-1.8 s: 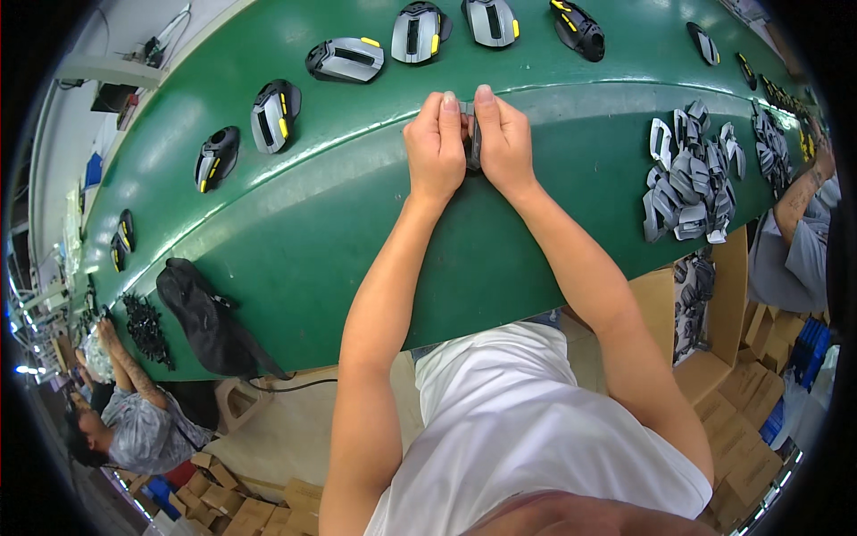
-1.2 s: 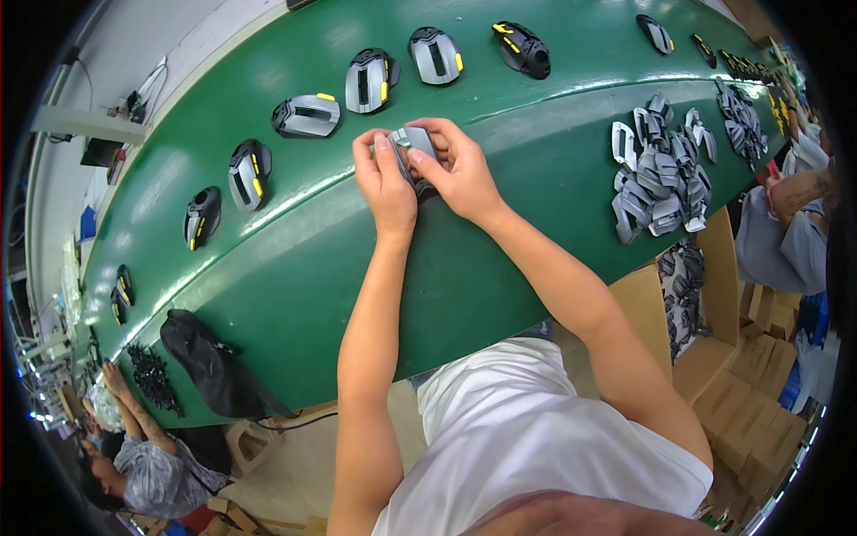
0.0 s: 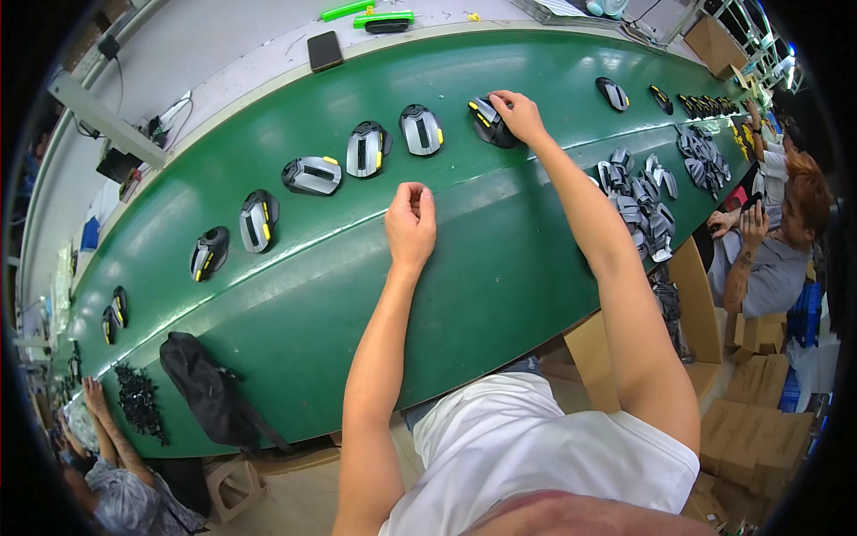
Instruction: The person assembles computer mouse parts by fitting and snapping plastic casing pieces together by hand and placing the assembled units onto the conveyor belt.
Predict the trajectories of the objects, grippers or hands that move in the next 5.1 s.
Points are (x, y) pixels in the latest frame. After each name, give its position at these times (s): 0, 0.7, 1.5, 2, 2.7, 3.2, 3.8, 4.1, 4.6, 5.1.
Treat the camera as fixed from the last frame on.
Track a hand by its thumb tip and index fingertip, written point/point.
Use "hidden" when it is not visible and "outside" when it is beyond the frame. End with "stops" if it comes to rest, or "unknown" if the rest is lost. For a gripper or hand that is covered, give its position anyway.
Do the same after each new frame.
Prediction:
gray slotted mouse top cover: (493, 110) (471, 122) (410, 184) (414, 178) (417, 182) (434, 187) (429, 197) (427, 199) (437, 199) (445, 204)
black mouse shell with yellow buttons: (493, 123) (477, 122) (424, 203) (435, 196) (431, 201) (437, 195) (440, 204) (435, 205) (444, 207) (451, 213)
left hand: (430, 188)/(427, 191) (423, 187)/(421, 184) (393, 186)/(398, 177) (411, 196)/(407, 178) (414, 196)/(412, 187) (428, 184)/(421, 189) (461, 205)/(432, 192) (458, 197)/(431, 196) (423, 177)/(431, 196) (441, 184)/(435, 198)
right hand: (493, 96)/(493, 95) (461, 130)/(458, 108) (423, 206)/(414, 184) (432, 201)/(421, 182) (424, 207)/(431, 199) (438, 214)/(432, 190) (440, 226)/(453, 201) (438, 226)/(455, 203) (448, 199)/(456, 198) (459, 181)/(455, 191)

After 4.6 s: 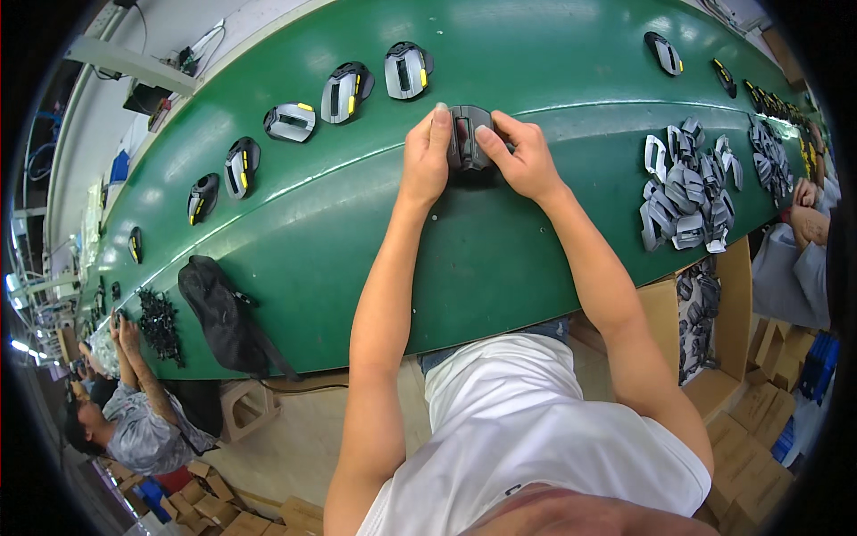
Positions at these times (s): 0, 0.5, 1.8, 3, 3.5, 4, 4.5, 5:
black mouse shell with yellow buttons: (467, 143) (474, 150) (479, 125) (477, 129) (478, 133) (479, 139) (480, 122) (492, 105)
left hand: (451, 109)/(460, 132) (471, 119)/(465, 134) (449, 98)/(475, 114) (443, 103)/(463, 112) (443, 103)/(451, 110) (444, 102)/(454, 100) (450, 105)/(465, 107) (428, 104)/(452, 107)
right hand: (478, 136)/(490, 137) (493, 117)/(488, 129) (494, 122)/(489, 127) (486, 140)/(488, 128) (486, 140)/(495, 127) (487, 139)/(495, 128) (497, 120)/(494, 115) (522, 106)/(512, 105)

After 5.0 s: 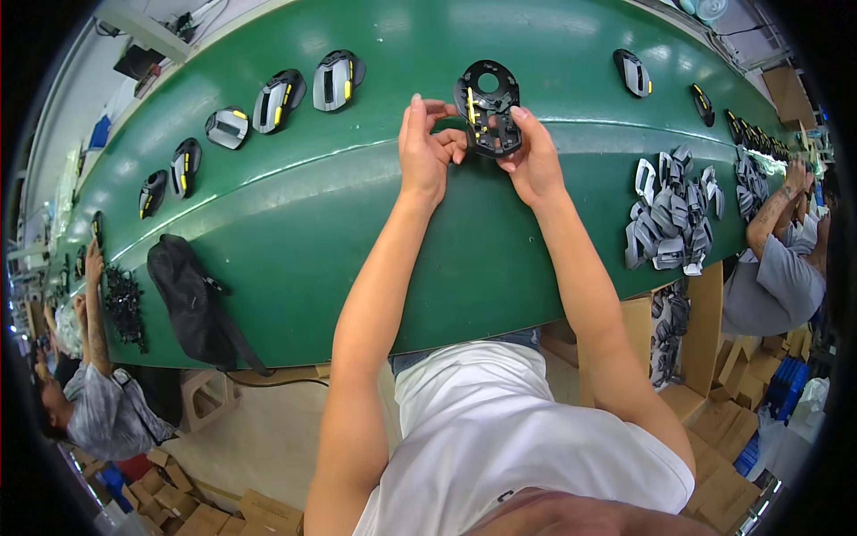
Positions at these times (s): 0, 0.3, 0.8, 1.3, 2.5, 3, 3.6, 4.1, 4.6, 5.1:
gray slotted mouse top cover: hidden (535, 78) (423, 68) stops
black mouse shell with yellow buttons: (489, 109) (525, 77) (420, 68) stops
gray slotted mouse top cover: (644, 180) (644, 180) (644, 180) (652, 180) (497, 144) (504, 144) (507, 140) (509, 141) stops
left hand: (415, 99)/(441, 104) (433, 104)/(453, 119) (485, 117)/(488, 126) (481, 120)/(485, 130) (485, 111)/(486, 128) (492, 113)/(495, 135) (503, 119)/(499, 135) (503, 115)/(497, 139) (497, 110)/(501, 134) (504, 117)/(501, 139)
right hand: (519, 113)/(507, 110) (537, 111)/(551, 86) (499, 128)/(509, 97) (639, 175)/(646, 168) (500, 113)/(502, 130) (510, 117)/(510, 131) (510, 114)/(509, 132) (515, 114)/(513, 134) stops

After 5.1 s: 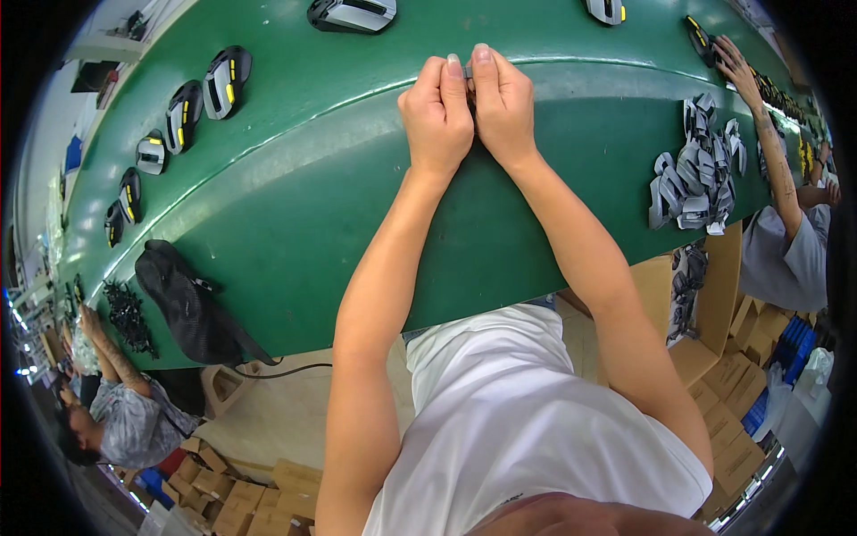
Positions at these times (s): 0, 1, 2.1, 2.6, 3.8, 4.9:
gray slotted mouse top cover: (470, 88) (475, 90) (453, 64) (673, 38) (664, 27) (526, 44)
black mouse shell with yellow buttons: (700, 40) (700, 40) (700, 40) (668, 28) (675, 26) (491, 32)
left hand: (457, 61)/(460, 90) (464, 66)/(463, 91) (428, 59)/(426, 53) (467, 65)/(466, 62) (513, 55)/(507, 51) (502, 44)/(475, 16)
right hand: (481, 50)/(476, 80) (488, 53)/(479, 81) (468, 69)/(474, 37) (676, 32)/(684, 33) (677, 36)/(682, 24) (550, 30)/(539, 26)

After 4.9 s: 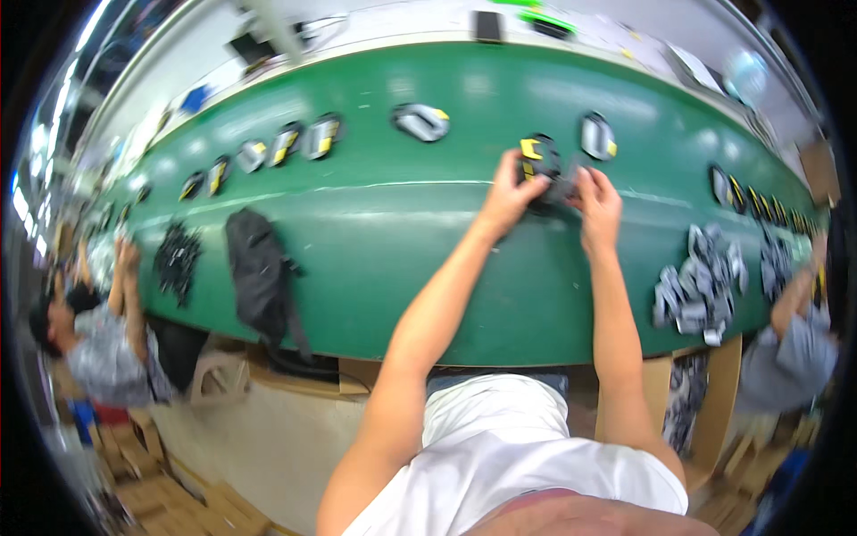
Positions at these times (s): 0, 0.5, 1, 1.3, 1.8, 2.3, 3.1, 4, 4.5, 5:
gray slotted mouse top cover: (566, 182) (561, 176) (547, 177) (545, 186) (543, 193) (543, 199) (551, 196) hidden hidden hidden
black mouse shell with yellow buttons: (540, 166) (550, 192) (546, 196) (548, 196) (547, 198) (547, 202) (552, 210) (541, 191) (545, 196) (550, 208)
left hand: (548, 178)/(535, 153) (547, 173)/(552, 169) (558, 179)/(554, 176) (551, 178)/(552, 178) (560, 186)/(553, 189) (563, 191)/(547, 198) (558, 187)/(549, 197) (550, 174)/(556, 186) (540, 168)/(544, 181) (544, 170)/(554, 184)
right hand: (585, 173)/(580, 169) (589, 181)/(583, 175) (570, 190)/(571, 176) (569, 194)/(565, 180) (564, 202)/(559, 190) (566, 206)/(563, 197) (575, 191)/(566, 196) (571, 218)/(557, 200) (565, 202)/(563, 196) (570, 201)/(570, 209)

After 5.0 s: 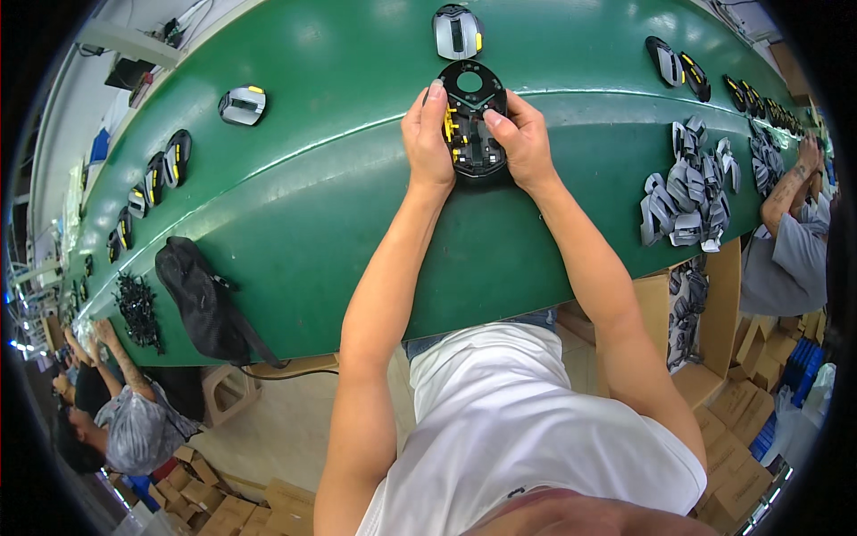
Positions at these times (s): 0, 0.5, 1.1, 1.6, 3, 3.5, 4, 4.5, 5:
black mouse shell with yellow buttons: (473, 119) (466, 113) (556, 62) (539, 23) stops
gray slotted mouse top cover: hidden hidden hidden hidden (632, 54) (523, 101) (542, 131) (520, 126) (520, 119)
left hand: (438, 83)/(459, 95) (442, 84)/(441, 88) (456, 87)/(458, 77) (492, 104)/(490, 100) (530, 93)/(514, 87) (517, 82)/(507, 79) (532, 98)/(534, 112) (517, 98)/(512, 118) (511, 86)/(516, 106)
right hand: (487, 111)/(492, 120) (481, 111)/(483, 100) (564, 69)/(587, 67) (510, 100)/(510, 87) (626, 68)/(627, 29) (534, 96)/(526, 67) (546, 92)/(542, 105) (526, 98)/(524, 111) (540, 89)/(528, 109)

